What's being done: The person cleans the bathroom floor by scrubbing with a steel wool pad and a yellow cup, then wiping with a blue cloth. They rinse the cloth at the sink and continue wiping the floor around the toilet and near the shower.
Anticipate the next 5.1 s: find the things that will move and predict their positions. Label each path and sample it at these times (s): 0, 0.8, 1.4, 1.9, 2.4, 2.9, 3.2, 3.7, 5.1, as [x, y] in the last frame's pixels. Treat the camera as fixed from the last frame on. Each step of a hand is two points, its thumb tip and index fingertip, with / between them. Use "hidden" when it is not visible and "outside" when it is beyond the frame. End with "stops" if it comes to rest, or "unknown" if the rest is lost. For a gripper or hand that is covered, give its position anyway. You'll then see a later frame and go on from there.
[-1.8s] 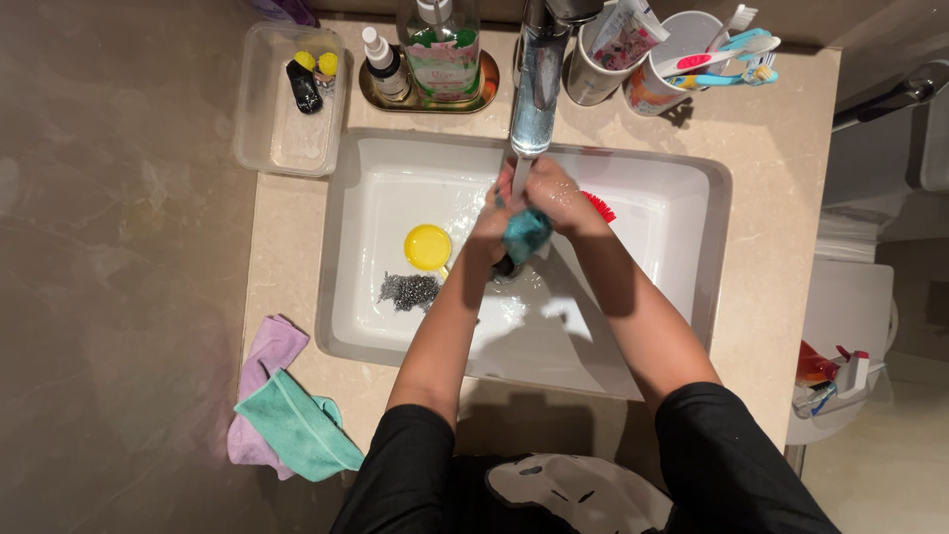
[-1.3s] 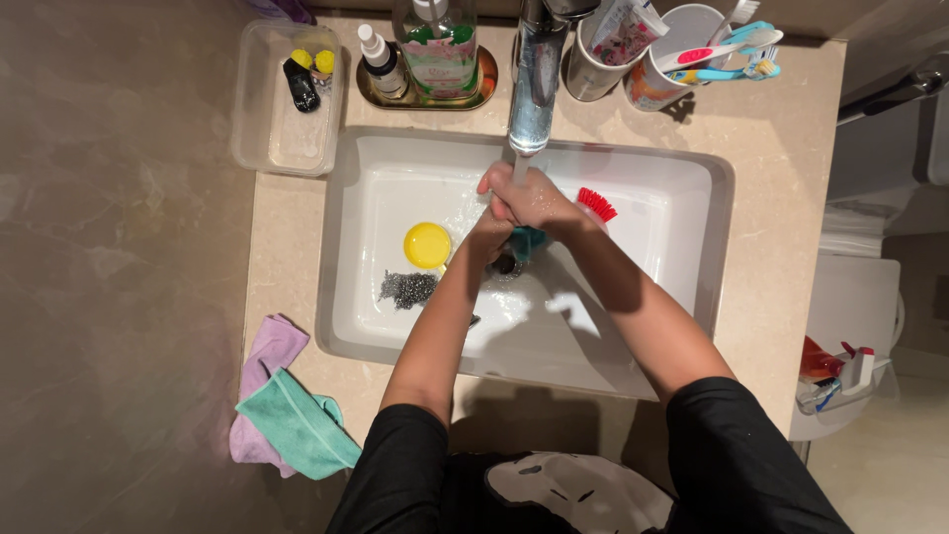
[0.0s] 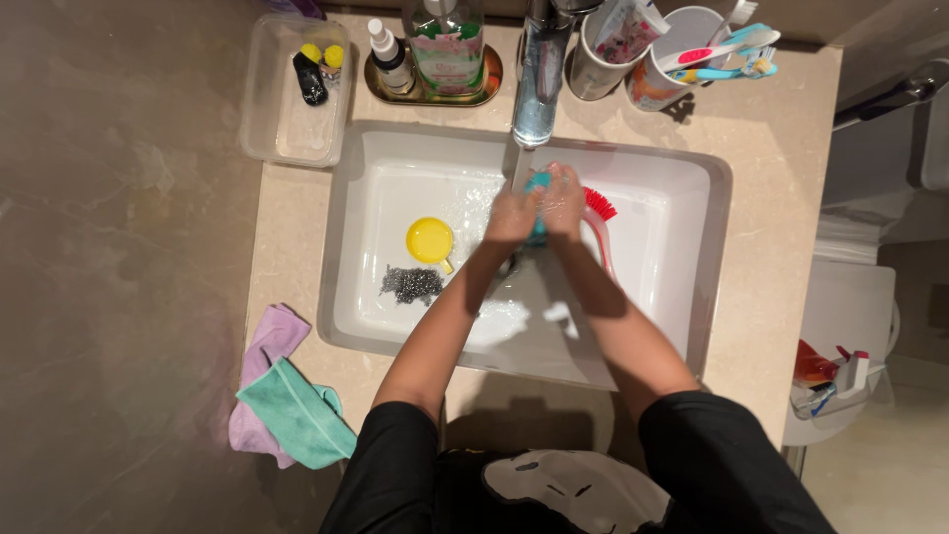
teal cloth: [537, 205] [498, 195] [515, 235] [527, 217] [531, 210] [531, 208] [520, 217] [527, 221] [519, 199]
left hand: [533, 193]/[527, 175] [507, 188]/[492, 176] [526, 193]/[515, 189] [525, 198]/[521, 174] [523, 191]/[521, 172] [531, 192]/[523, 179] [520, 188]/[516, 181] [530, 194]/[534, 173] [523, 201]/[537, 198]
right hand: [551, 169]/[547, 172] [506, 182]/[509, 172] [532, 187]/[523, 186] [530, 198]/[544, 190] [539, 209]/[537, 188] [530, 185]/[530, 178] [527, 183]/[527, 178] [538, 182]/[552, 163] [516, 191]/[517, 191]

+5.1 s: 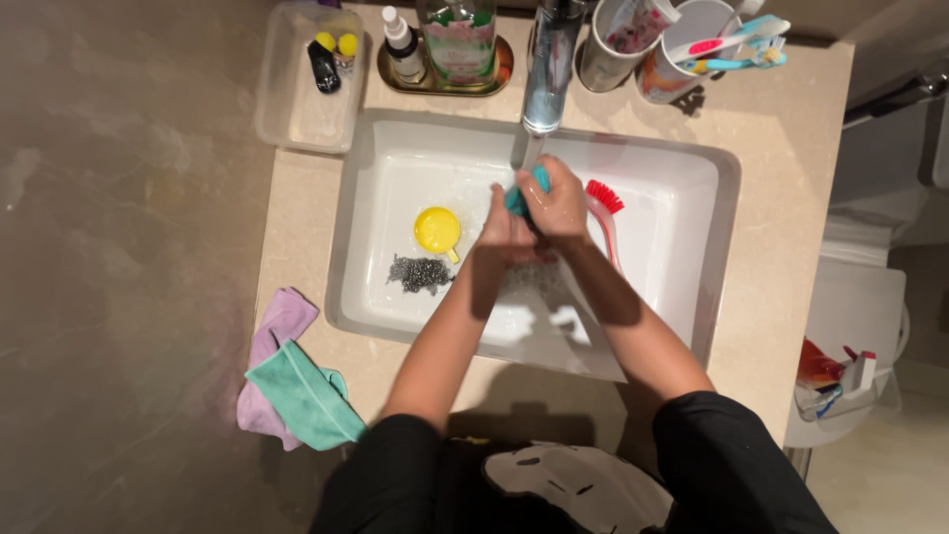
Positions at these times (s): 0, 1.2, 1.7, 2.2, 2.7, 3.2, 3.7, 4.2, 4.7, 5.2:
teal cloth: [526, 194] [522, 194] [513, 195] [538, 198] [536, 196] [538, 196] [528, 201] [507, 192] [527, 195] [548, 197]
left hand: [530, 197]/[544, 194] [527, 195]/[535, 201] [551, 227]/[544, 238] [523, 202]/[517, 184] [498, 191]/[503, 170] [512, 196]/[506, 183] [526, 178]/[517, 159] [478, 178]/[476, 172] [526, 170]/[510, 158] [543, 210]/[533, 179]
right hand: [524, 185]/[525, 185] [560, 164]/[523, 163] [493, 191]/[506, 192] [559, 178]/[561, 178] [565, 172]/[563, 168] [555, 193]/[557, 185] [540, 184]/[539, 172] [534, 204]/[544, 188] [533, 199]/[551, 165] [560, 207]/[565, 191]

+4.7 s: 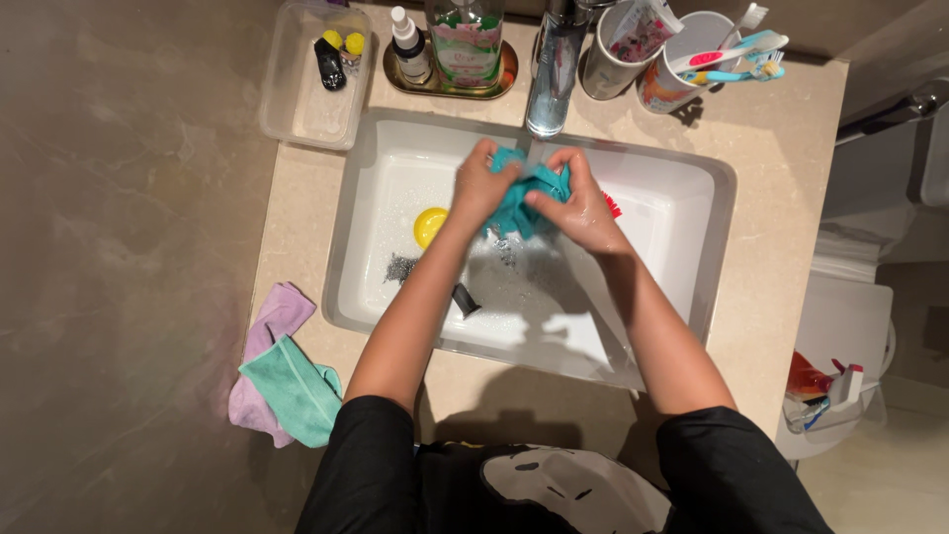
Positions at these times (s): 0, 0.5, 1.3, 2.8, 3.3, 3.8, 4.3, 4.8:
teal cloth: [525, 193] [545, 196] [512, 200] [520, 216] [527, 202] [523, 189] [525, 201] [542, 206]
left hand: [525, 168]/[508, 156] [540, 209]/[531, 178] [498, 212]/[498, 182] [538, 221]/[529, 224] [539, 186]/[542, 201] [544, 180]/[545, 190] [539, 198]/[547, 201] [564, 226]/[562, 230]
right hand: [531, 197]/[549, 163] [557, 206]/[562, 190] [533, 200]/[529, 170] [498, 189]/[504, 191] [536, 218]/[532, 228] [561, 120]/[557, 108] [596, 157]/[579, 151] [517, 193]/[533, 183]

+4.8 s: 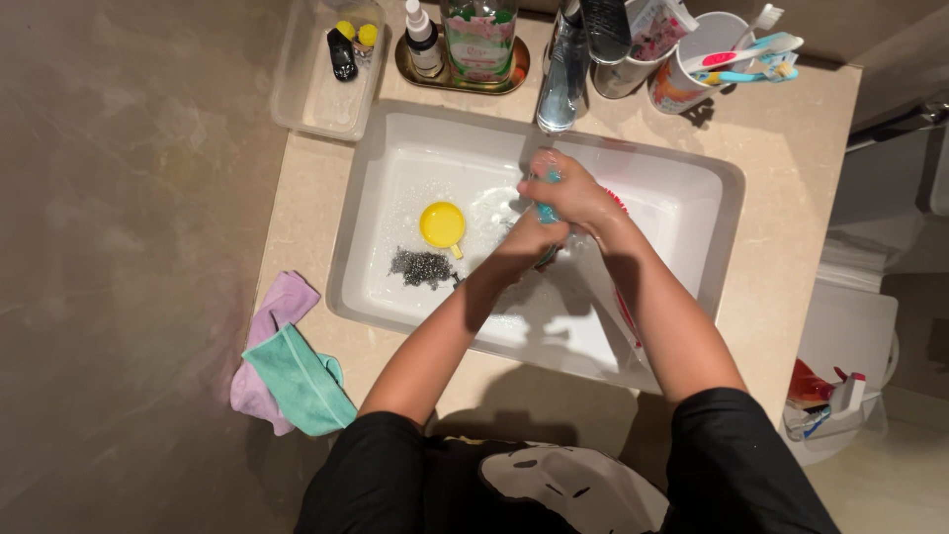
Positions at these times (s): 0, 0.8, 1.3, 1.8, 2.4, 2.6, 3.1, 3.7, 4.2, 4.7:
teal cloth: [547, 203] [539, 228] [618, 329] outside outside outside outside outside outside [698, 503]
left hand: [569, 224]/[567, 227] [554, 250]/[531, 217] [605, 306]/[602, 304] [759, 505]/[791, 497] outside outside outside outside outside/[688, 533] [701, 497]/[709, 496]
right hand: [522, 189]/[539, 180] [573, 210]/[558, 210] [648, 329]/[643, 340] outside outside outside outside outside outside [696, 469]/[715, 479]

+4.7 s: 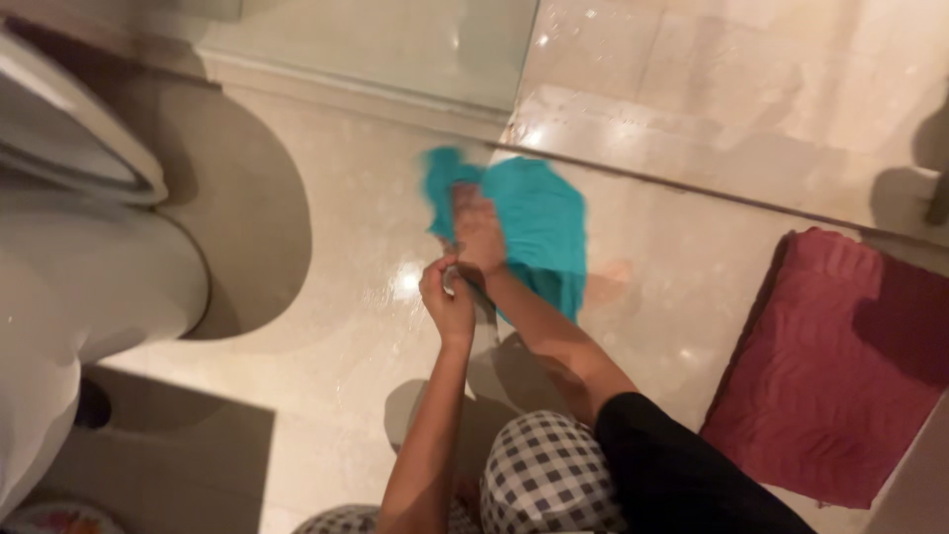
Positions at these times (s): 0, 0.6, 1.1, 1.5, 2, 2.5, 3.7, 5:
teal cloth: [516, 230] [799, 218] [553, 136] [542, 242] [358, 193] [354, 291] [330, 190] [254, 249]
white and gray collapsible basin: [67, 126] [67, 126] [67, 126] [67, 126] [67, 126] hidden [73, 123] [62, 102]
left hand: [455, 275]/[451, 259] [567, 272]/[578, 259] [484, 274]/[489, 263] [419, 292]/[420, 279] [366, 338]/[364, 328] [292, 347]/[280, 336] [108, 94]/[31, 113] [0, 60]/outside
right hand: [445, 236]/[466, 196] [842, 201]/[882, 184] [514, 163]/[542, 111] [525, 284]/[543, 246] [348, 246]/[339, 185] [356, 321]/[342, 301] [308, 228]/[284, 200] [289, 226]/[261, 186]

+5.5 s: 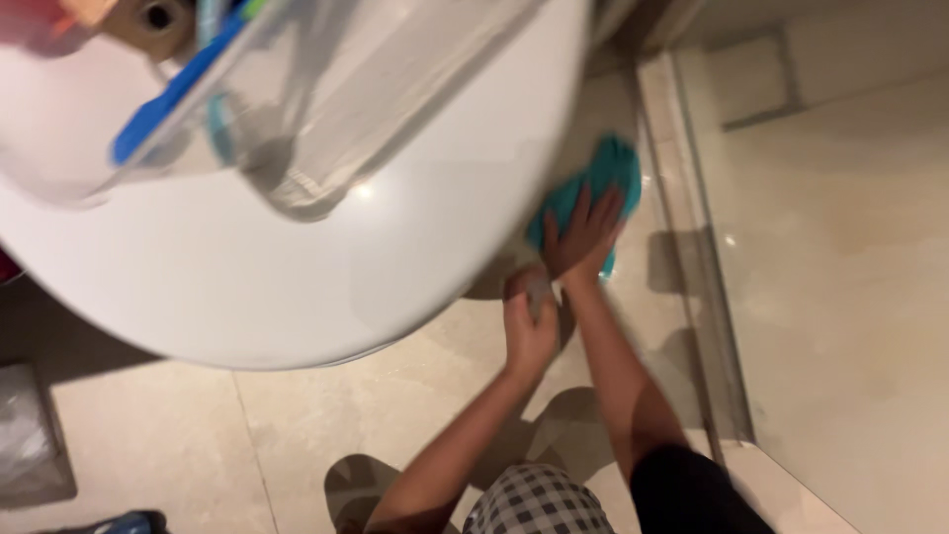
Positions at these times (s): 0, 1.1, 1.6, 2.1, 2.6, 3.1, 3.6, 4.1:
teal cloth: [590, 200] [652, 325] [387, 374] [472, 278] [412, 233] [338, 351] [300, 224] [265, 163]
left hand: [546, 289]/[542, 266] [401, 362]/[402, 352] [312, 398]/[305, 386] [255, 417]/[246, 409] [290, 396]/[284, 387] [285, 371]/[277, 360] [274, 395]/[267, 386] [256, 417]/[251, 410]
right hand: [550, 213]/[591, 185] [624, 336]/[638, 310] [378, 419]/[368, 383] [490, 286]/[513, 254] [383, 224]/[421, 201] [338, 358]/[327, 334] [314, 266]/[306, 223] [268, 184]/[258, 145]

